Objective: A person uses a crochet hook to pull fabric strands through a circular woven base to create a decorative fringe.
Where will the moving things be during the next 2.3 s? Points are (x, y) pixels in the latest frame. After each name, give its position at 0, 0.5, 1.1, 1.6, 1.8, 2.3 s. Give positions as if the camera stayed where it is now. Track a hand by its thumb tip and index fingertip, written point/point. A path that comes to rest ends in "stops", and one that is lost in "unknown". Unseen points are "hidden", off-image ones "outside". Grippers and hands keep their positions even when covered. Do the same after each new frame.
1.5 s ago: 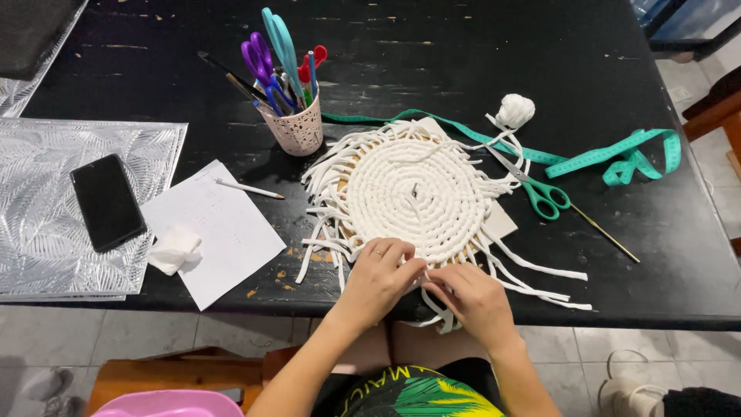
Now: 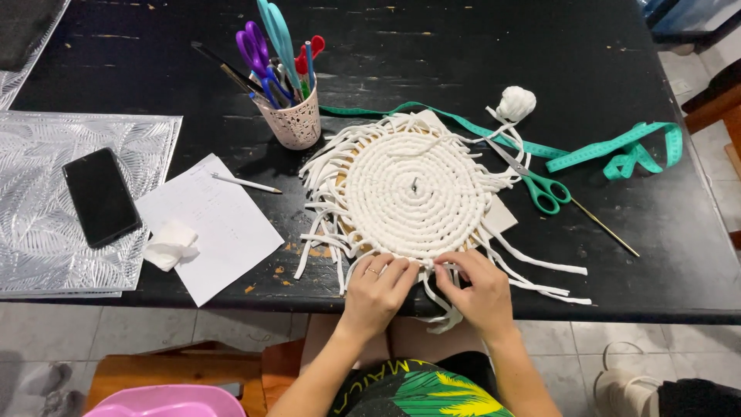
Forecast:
white fabric fringe strands: (415, 269) (401, 277) (395, 287) (411, 276) (418, 276) (417, 268)
left hand: (414, 263)/(415, 267) (399, 278)/(387, 294) (405, 334)/(399, 342) (438, 254)/(438, 243) (437, 262)/(432, 255) (431, 273)/(426, 266)
right hand: (433, 267)/(435, 263) (432, 265)/(433, 260) (429, 261)/(435, 262) (438, 264)/(451, 246) (439, 263)/(442, 257) (435, 270)/(439, 272)

